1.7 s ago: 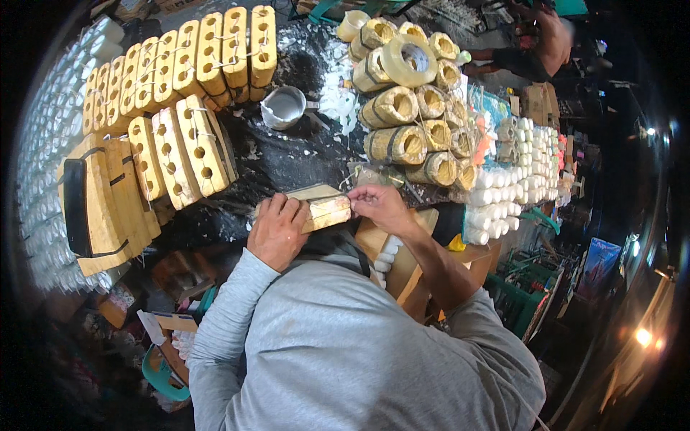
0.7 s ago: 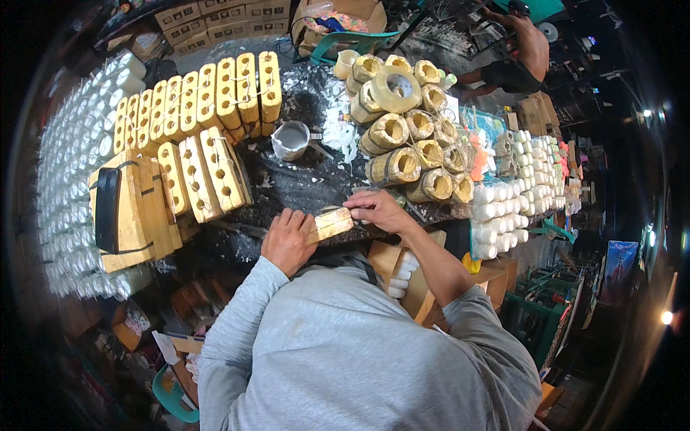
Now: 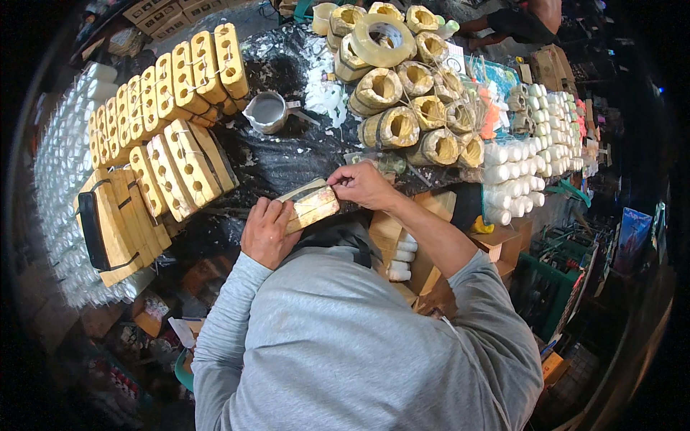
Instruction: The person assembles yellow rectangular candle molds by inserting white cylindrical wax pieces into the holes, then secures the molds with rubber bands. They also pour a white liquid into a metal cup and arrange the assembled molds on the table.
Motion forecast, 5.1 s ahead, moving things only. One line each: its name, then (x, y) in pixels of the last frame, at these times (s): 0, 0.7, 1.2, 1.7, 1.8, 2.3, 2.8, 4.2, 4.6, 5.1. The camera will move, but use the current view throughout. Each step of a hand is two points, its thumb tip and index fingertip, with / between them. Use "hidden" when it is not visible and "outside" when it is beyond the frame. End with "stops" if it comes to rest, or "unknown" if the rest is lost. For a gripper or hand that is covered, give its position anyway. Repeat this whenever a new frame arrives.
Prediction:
yellow rectangular candle mold: (309, 206) (309, 208) (284, 225) (277, 231) (275, 233) (280, 226) (293, 209) (278, 29) (262, 41) (253, 53)
wax-coated metal cup: (266, 112) (266, 112) (266, 112) (266, 112) (266, 112) (266, 112) (266, 112) (266, 112) (269, 116) (293, 133)
left hand: (294, 235)/(291, 203) (299, 229)/(292, 201) (277, 253)/(251, 213) (278, 237)/(258, 207) (280, 244)/(257, 208) (282, 234)/(256, 208) (297, 205)/(283, 175) (301, 198)/(285, 175) (280, 135)/(271, 126) (301, 153)/(293, 144)
right hand: (335, 189)/(329, 185) (341, 186)/(333, 179) (335, 221)/(336, 172) (319, 219)/(328, 172) (319, 219)/(325, 172) (335, 208)/(326, 171) (350, 176)/(354, 152) (279, 26)/(304, 19) (257, 42)/(284, 27) (253, 56)/(267, 52)

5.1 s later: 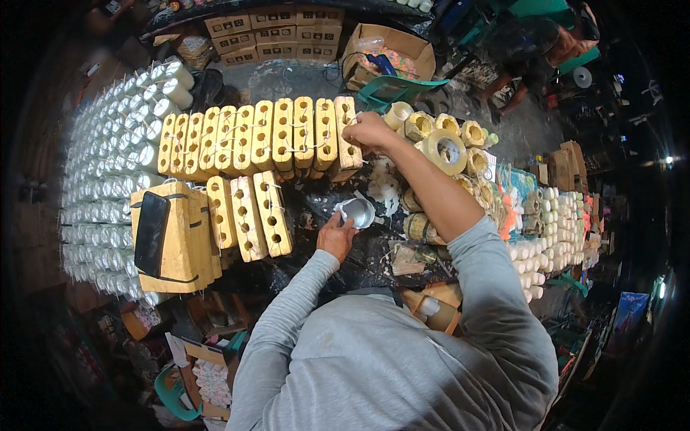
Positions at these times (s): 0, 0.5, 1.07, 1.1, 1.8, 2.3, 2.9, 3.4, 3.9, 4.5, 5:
yellow rectangular candle mold: (273, 212) (273, 212) (273, 212) (273, 212) (273, 212) (276, 210) (396, 211) (380, 128) (367, 131) stops
wax-coated metal cup: (357, 213) (356, 213) (353, 213) (353, 213) (353, 213) (353, 213) (353, 213) (353, 213) (353, 213) (353, 213) (362, 230)
left hand: (355, 230)/(350, 221) (350, 238)/(345, 217) (317, 290)/(309, 274) (317, 291)/(309, 274) (283, 276)/(258, 264) (295, 264)/(298, 257) (376, 255)/(384, 248) (364, 174)/(365, 170) (349, 181)/(352, 172) (334, 223)/(324, 210) (285, 278)/(251, 269)
right hand: (340, 136)/(349, 134) (357, 153)/(360, 132) (344, 174)/(356, 145) (343, 175)/(357, 146) (291, 264)/(304, 222) (279, 241)/(293, 211) (395, 252)/(422, 227) (374, 153)/(388, 143) (359, 165)/(375, 144) (365, 173)/(380, 140) (354, 247)/(375, 214)

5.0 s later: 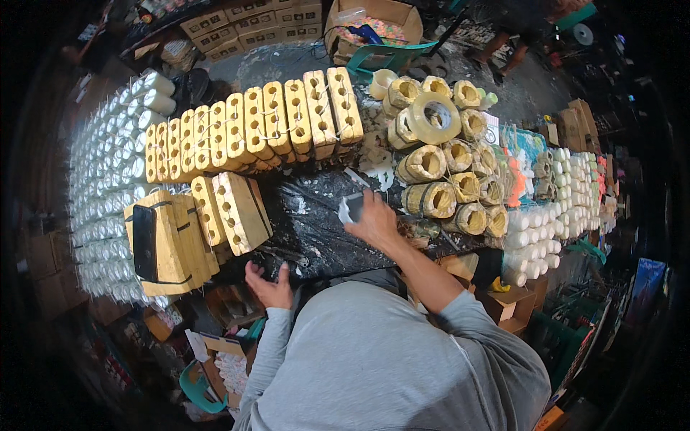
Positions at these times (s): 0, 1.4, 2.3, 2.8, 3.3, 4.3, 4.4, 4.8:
yellow rectangular candle mold: (241, 212) (238, 215) (256, 226) (347, 218) (385, 137) (372, 105) stops
wax-coated metal cup: (354, 209) (373, 232) stops
left hand: (283, 266)/(249, 261) (254, 238)/(230, 238) (267, 255)/(244, 244) (340, 254)/(323, 225) (393, 176)/(375, 153) (373, 146)/(359, 135) (371, 154)/(356, 145) (319, 225)/(304, 224)
right hand: (349, 228)/(369, 190) (361, 165)/(363, 158) (350, 205)/(358, 189) (359, 189)/(356, 196) (384, 113)/(393, 124) (362, 88)/(370, 97) (357, 92)/(369, 99) (376, 90)/(389, 91)

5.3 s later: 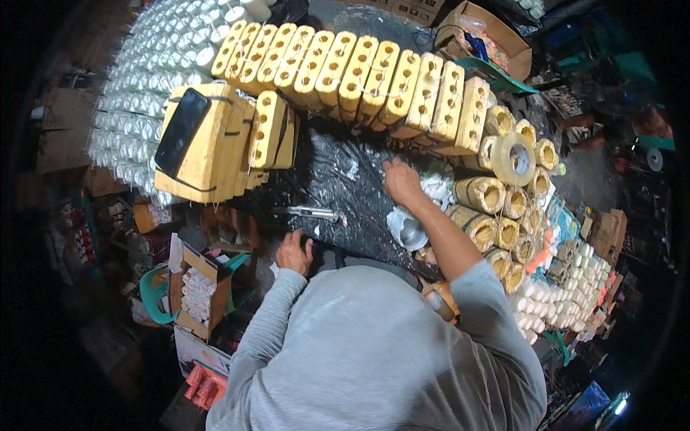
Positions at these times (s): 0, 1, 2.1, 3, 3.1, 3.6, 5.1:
wax-coated metal cup: (409, 228) (440, 285) (455, 275) (360, 232) (360, 233) (363, 225) (356, 231)
slim metal utility knife: (312, 212) (377, 251) hidden (384, 273) (382, 270) (384, 253) (380, 255)
left hand: (310, 242)/(300, 234) (364, 240)/(374, 236) (435, 286)/(438, 279) (347, 245)/(338, 230) (346, 246)/(337, 230) (350, 237)/(340, 223) (351, 247)/(342, 236)
right hand: (387, 174)/(390, 171) (427, 292)/(459, 285) (395, 262)/(404, 254) (375, 273)/(385, 264) (372, 269)/(383, 260) (373, 249)/(380, 245) (367, 253)/(371, 257)

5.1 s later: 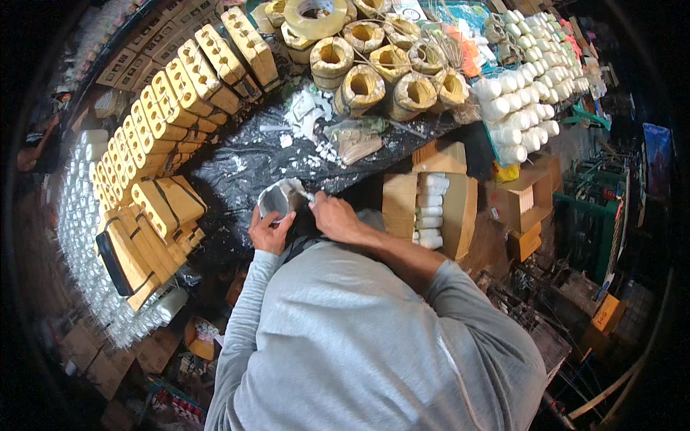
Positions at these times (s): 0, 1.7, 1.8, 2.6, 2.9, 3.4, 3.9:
wax-coated metal cup: (280, 199) (276, 224) (276, 223) (269, 217) (271, 220) stops
slim metal utility knife: (307, 196) (290, 218) (289, 216) hidden hidden (289, 200) (293, 205)
left hand: (292, 214)/(280, 214) (270, 239)/(271, 233) (270, 238)/(270, 233) (265, 233)/(265, 226) (269, 235)/(268, 227) (258, 237)/(252, 213) (261, 233)/(254, 210)
right hand: (314, 205)/(324, 205) (304, 227)/(300, 220) (302, 225)/(300, 218) (292, 207)/(295, 204) (297, 216)/(296, 210) (292, 198)/(308, 219) (291, 202)/(305, 225)

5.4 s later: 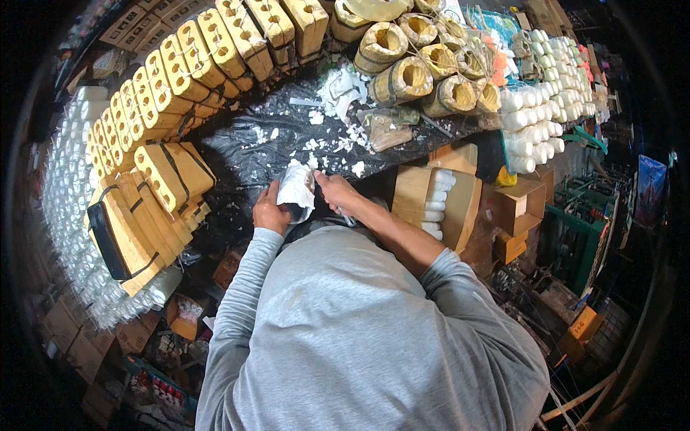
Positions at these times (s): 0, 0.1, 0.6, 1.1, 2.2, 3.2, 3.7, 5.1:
slim metal utility knife: (332, 197) (329, 199) hidden hidden hidden hidden (306, 196) (310, 192)
left hand: (279, 205)/(275, 179) (280, 205)/(275, 180) (278, 202)/(276, 178) (279, 198)/(276, 177) (278, 190)/(279, 179) (274, 197)/(275, 187) (278, 207)/(276, 192) (279, 193)/(273, 188)
right hand: (316, 172)/(321, 196) (314, 173)/(320, 195) (313, 190)/(324, 203) (316, 186)/(325, 202) (327, 197)/(327, 190) (329, 198)/(331, 194) (327, 200)/(328, 193) (313, 189)/(326, 213)

